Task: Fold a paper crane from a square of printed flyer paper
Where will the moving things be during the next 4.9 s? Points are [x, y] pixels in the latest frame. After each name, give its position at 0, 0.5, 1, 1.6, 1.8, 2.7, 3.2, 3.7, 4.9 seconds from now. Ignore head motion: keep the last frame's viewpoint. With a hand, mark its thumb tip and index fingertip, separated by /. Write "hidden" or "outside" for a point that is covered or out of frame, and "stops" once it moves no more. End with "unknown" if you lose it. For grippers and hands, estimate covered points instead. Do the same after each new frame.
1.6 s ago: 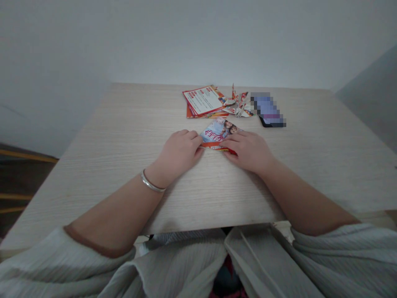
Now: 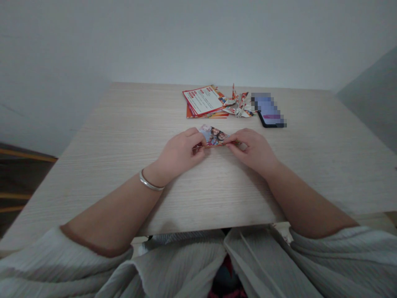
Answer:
folded colorful flyer paper: [214, 137] [213, 138] [220, 137] [224, 137] [220, 138] [212, 142] [211, 144] [208, 142] [204, 140]
left hand: [203, 147]/[204, 149] [207, 150]/[205, 152] [200, 148]/[198, 151] [188, 144]/[188, 146] [190, 140]/[194, 138] [209, 165]/[214, 163] [206, 168]/[215, 159] [209, 163]/[210, 152] [197, 141]/[196, 141]
right hand: [229, 145]/[224, 144] [223, 149]/[218, 151] [240, 143]/[235, 144] [247, 139]/[243, 140] [241, 143]/[238, 145] [225, 147]/[224, 134] [224, 151]/[215, 140] [220, 158]/[218, 155] [224, 153]/[213, 150]

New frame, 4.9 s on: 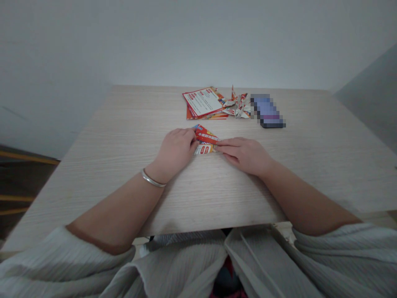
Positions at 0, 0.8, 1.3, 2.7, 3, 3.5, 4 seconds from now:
left hand: [197, 142]/[196, 142] [195, 139]/[194, 141] [201, 143]/[200, 145] [211, 160]/[211, 147] [212, 162]/[211, 151] [211, 160]/[211, 148] [215, 163]/[218, 146]
right hand: [223, 154]/[213, 151] [219, 155]/[211, 151] [221, 150]/[212, 149] [223, 145]/[224, 149] [223, 146]/[228, 149] [227, 146]/[231, 149] [227, 144]/[232, 149]

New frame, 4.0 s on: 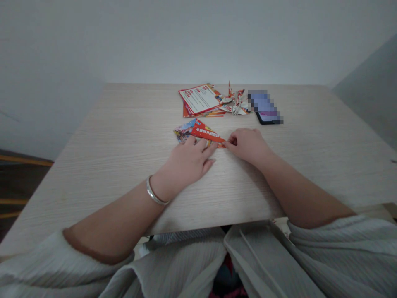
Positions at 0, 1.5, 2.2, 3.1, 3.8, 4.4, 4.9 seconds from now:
left hand: [213, 160]/[216, 144] [217, 161]/[221, 145] [218, 161]/[221, 144] [219, 161]/[221, 145] [218, 161]/[219, 144] [212, 159]/[212, 143] [195, 155]/[196, 145]
right hand: [224, 142]/[230, 146] [230, 145]/[227, 148] [231, 143]/[227, 145] [233, 146]/[227, 148] [228, 147]/[219, 148] stops

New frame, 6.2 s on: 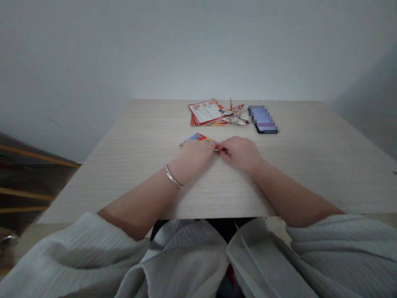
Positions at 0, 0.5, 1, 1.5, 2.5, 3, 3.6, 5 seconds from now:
folded colorful flyer paper: [200, 139] [200, 135] [208, 139] [217, 143] [215, 141] [217, 143] [214, 142] [214, 140]
left hand: [211, 151]/[211, 150] [212, 146]/[212, 147] [204, 140]/[203, 143] [213, 143]/[211, 146] [211, 142]/[210, 144] [214, 145]/[213, 147] [210, 145]/[209, 145] [207, 146]/[205, 147]
right hand: [223, 150]/[221, 151] [219, 147]/[219, 147] [235, 142]/[232, 141] [224, 143]/[221, 143] [225, 143]/[223, 144] [221, 147]/[219, 148] [226, 147]/[224, 148] [223, 147]/[218, 148]

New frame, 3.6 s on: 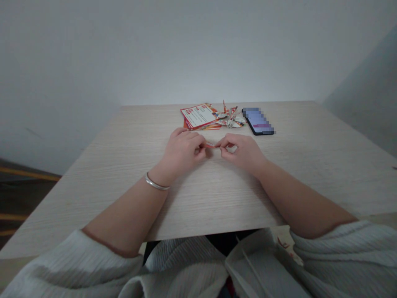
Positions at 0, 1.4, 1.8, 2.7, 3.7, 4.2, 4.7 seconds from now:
folded colorful flyer paper: [208, 146] [208, 144] [208, 145] [209, 147] [211, 154] [211, 150] [211, 150]
left hand: [204, 149]/[203, 150] [201, 151]/[199, 152] [196, 150]/[196, 151] [207, 151]/[205, 152] [208, 154]/[209, 156] [205, 158]/[210, 146] [206, 157]/[206, 142]
right hand: [222, 151]/[219, 152] [218, 151]/[213, 152] [223, 151]/[216, 152] [221, 150]/[218, 150] [236, 143]/[233, 145] [223, 144]/[222, 143] [214, 160]/[213, 139]

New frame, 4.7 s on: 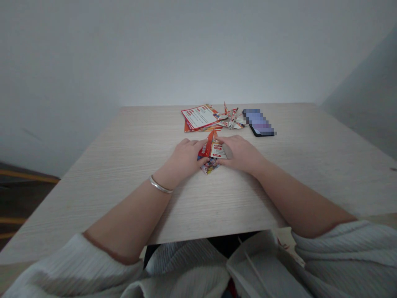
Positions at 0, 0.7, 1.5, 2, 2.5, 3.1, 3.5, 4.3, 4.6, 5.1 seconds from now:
folded colorful flyer paper: [212, 151] [215, 152] [216, 152] [214, 153] [213, 148] [213, 147] [211, 143] [213, 142] [214, 144] [215, 150]
left hand: [207, 158]/[207, 144] [204, 147]/[205, 135] [199, 152]/[201, 147] [207, 167]/[204, 150] [206, 156]/[203, 155] [209, 157]/[206, 159] [207, 162]/[208, 152] [212, 168]/[208, 162] [214, 167]/[218, 159] [216, 171]/[224, 163]
right hand: [215, 161]/[214, 141] [230, 149]/[221, 138] [234, 147]/[231, 146] [223, 163]/[216, 155] [222, 160]/[214, 156] [220, 152]/[221, 152] [225, 152]/[225, 154] [224, 145]/[230, 134] [225, 143]/[229, 135] [225, 140]/[225, 127]

